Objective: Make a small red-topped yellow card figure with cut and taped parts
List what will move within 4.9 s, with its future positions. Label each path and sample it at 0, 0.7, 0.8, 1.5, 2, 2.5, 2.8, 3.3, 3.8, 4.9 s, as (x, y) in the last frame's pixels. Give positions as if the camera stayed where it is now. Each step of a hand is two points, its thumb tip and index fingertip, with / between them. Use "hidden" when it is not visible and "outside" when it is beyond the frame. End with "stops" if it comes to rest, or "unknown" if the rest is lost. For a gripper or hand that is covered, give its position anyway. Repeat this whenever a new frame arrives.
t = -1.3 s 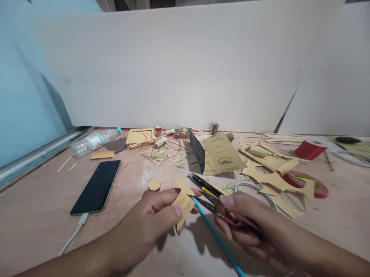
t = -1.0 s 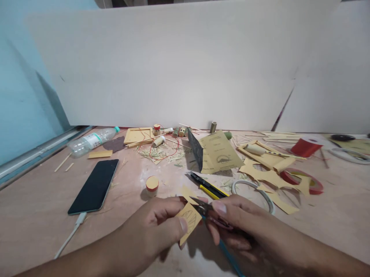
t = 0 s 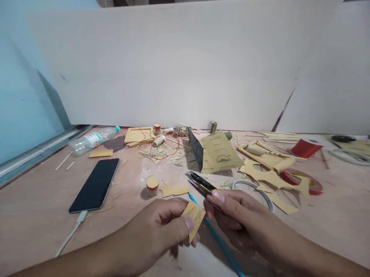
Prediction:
pink-handled thread snips: (213, 200) (214, 208) (217, 206) (217, 202) (213, 202) (209, 205) (208, 206) (207, 214) (214, 209) (214, 205)
yellow card piece with drawn outline: (194, 218) (194, 219) (193, 213) (192, 213) (183, 191) (188, 197) (187, 200) (192, 216) (195, 225) (187, 202)
left hand: (200, 216)/(200, 238) (194, 202)/(189, 211) (196, 205)/(191, 211) (200, 213)/(196, 238) (182, 188)/(189, 214) (189, 196)/(198, 225) (189, 199)/(191, 233) (197, 216)/(185, 251) (202, 228)/(197, 264) (191, 200)/(189, 227)
right hand: (208, 188)/(212, 217) (194, 225)/(216, 228) (194, 222)/(215, 225) (196, 209)/(211, 224) (205, 191)/(202, 223) (203, 198)/(213, 232) (203, 197)/(209, 232) (196, 211)/(221, 240) (191, 225)/(207, 231) (212, 188)/(206, 224)

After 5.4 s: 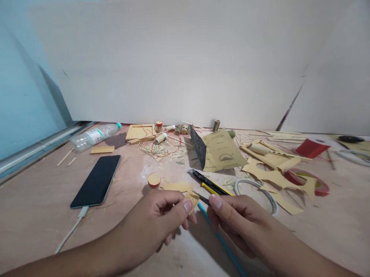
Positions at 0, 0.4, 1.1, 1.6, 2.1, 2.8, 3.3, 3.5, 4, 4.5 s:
pink-handled thread snips: (213, 205) (212, 206) (223, 201) (222, 202) (218, 193) (209, 204) (210, 203) (209, 204) stops
yellow card piece with drawn outline: (191, 201) (194, 206) (198, 213) (206, 231) (200, 214) (189, 191) (190, 194) (191, 194) (192, 195) (194, 201)
left hand: (194, 199)/(194, 224) (196, 204)/(192, 231) (203, 215)/(196, 240) (210, 231)/(198, 232) (202, 211)/(192, 220) (188, 187)/(182, 204) (189, 193)/(184, 214) (191, 193)/(184, 213) (191, 195)/(185, 215) (194, 199)/(192, 219)
right hand: (205, 193)/(214, 233) (202, 198)/(214, 237) (197, 211)/(214, 222) (198, 214)/(216, 226) (205, 190)/(214, 215) (203, 195)/(223, 230) (202, 195)/(221, 230) (204, 197)/(223, 233) (202, 198)/(224, 229) (201, 200)/(217, 235)

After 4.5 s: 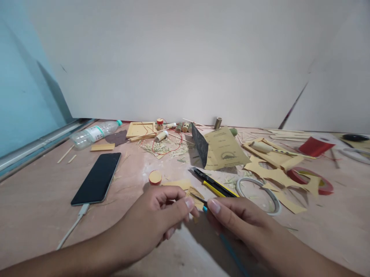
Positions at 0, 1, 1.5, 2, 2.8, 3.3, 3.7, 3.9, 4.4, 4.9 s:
pink-handled thread snips: (210, 205) (224, 200) (229, 181) (227, 201) (221, 203) (218, 192) (210, 202) stops
yellow card piece with drawn outline: (196, 199) (199, 207) (206, 183) (200, 207) (204, 221) (191, 193) (193, 196) (193, 195) (194, 197) (195, 198)
left hand: (196, 197)/(194, 217) (203, 204)/(195, 225) (188, 200)/(196, 198) (199, 215)/(196, 225) (206, 227)/(202, 230) (198, 193)/(192, 205) (197, 192)/(191, 210) (196, 190)/(190, 210) (198, 193)/(193, 211) (199, 194)/(194, 212)
right hand: (203, 198)/(219, 234) (197, 210)/(216, 220) (209, 184)/(226, 199) (202, 209)/(214, 217) (201, 213)/(213, 223) (213, 184)/(212, 213) (205, 193)/(215, 224) (203, 195)/(213, 229) (202, 193)/(208, 223) (201, 194)/(211, 224)

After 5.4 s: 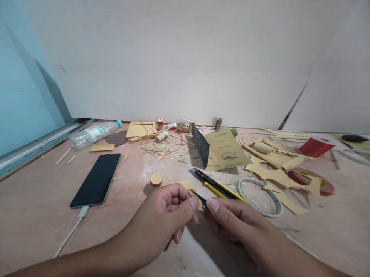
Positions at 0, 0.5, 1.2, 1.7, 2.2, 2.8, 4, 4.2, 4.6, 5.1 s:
pink-handled thread snips: (209, 205) (222, 200) (219, 201) (213, 205) (212, 207) (222, 203) (219, 204) (220, 205) (218, 204) (215, 206)
yellow card piece with drawn outline: (197, 201) (197, 205) (199, 205) (201, 209) (200, 210) (205, 226) (199, 196) stops
left hand: (201, 197)/(193, 214) (206, 211)/(194, 214) (204, 206)/(194, 214) (210, 218)/(193, 219) (207, 218)/(192, 218) (202, 231)/(200, 233) (200, 191)/(207, 221) (199, 194)/(208, 221) (199, 193)/(207, 220) (200, 189)/(200, 218)
right hand: (204, 195)/(210, 228) (199, 201)/(214, 218) (202, 202)/(213, 222) (206, 198)/(226, 232) (203, 202)/(229, 231) (199, 213)/(211, 222) (219, 192)/(224, 231) (216, 193)/(227, 231) (214, 193)/(227, 232) (210, 197)/(227, 235)

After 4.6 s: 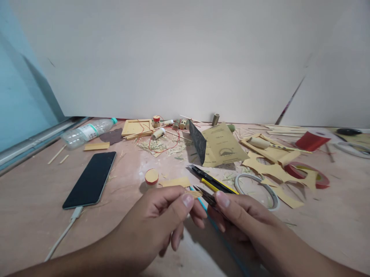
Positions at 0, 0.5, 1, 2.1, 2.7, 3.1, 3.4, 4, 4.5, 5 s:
pink-handled thread snips: (214, 202) (211, 204) (211, 204) (209, 203) (209, 205) (209, 204) (210, 205) (209, 210) (209, 212) (224, 206)
yellow card piece with drawn outline: (194, 195) (193, 195) (193, 195) (193, 196) (194, 200) (195, 199) (195, 199) (198, 208) (199, 211) (200, 212)
left hand: (195, 191)/(203, 218) (195, 187)/(196, 216) (192, 187)/(196, 216) (193, 193)/(198, 215) (195, 193)/(198, 218) (197, 198)/(201, 217) (198, 196)/(203, 218) (203, 209)/(202, 236) (204, 212)/(201, 239) (203, 214)/(202, 240)
right hand: (210, 190)/(223, 229) (206, 194)/(223, 233) (207, 193)/(221, 235) (204, 197)/(212, 231) (204, 198)/(216, 237) (203, 200)/(206, 233) (203, 199)/(203, 233) (204, 200)/(225, 239) (202, 209)/(211, 244) (195, 216)/(214, 227)

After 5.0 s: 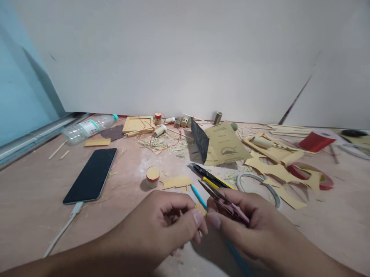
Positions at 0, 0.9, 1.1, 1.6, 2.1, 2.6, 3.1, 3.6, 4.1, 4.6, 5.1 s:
pink-handled thread snips: (227, 205) (228, 201) (227, 201) (216, 208) stops
left hand: (205, 212)/(203, 239) (204, 217)/(201, 224) (207, 216)/(200, 224) (209, 209)/(187, 213) (206, 209)/(189, 213) (208, 208)/(189, 213) (208, 206)/(189, 213) (210, 207)/(189, 212) (209, 208)/(189, 211) stops
right hand: (197, 214)/(215, 226) (197, 211)/(215, 219) (199, 210)/(214, 223) (211, 195)/(224, 236) (212, 196)/(222, 238) (211, 197)/(222, 238) (211, 195)/(223, 237) (209, 195)/(224, 236) (210, 197)/(223, 239) (208, 198)/(225, 241) (209, 197)/(225, 241)

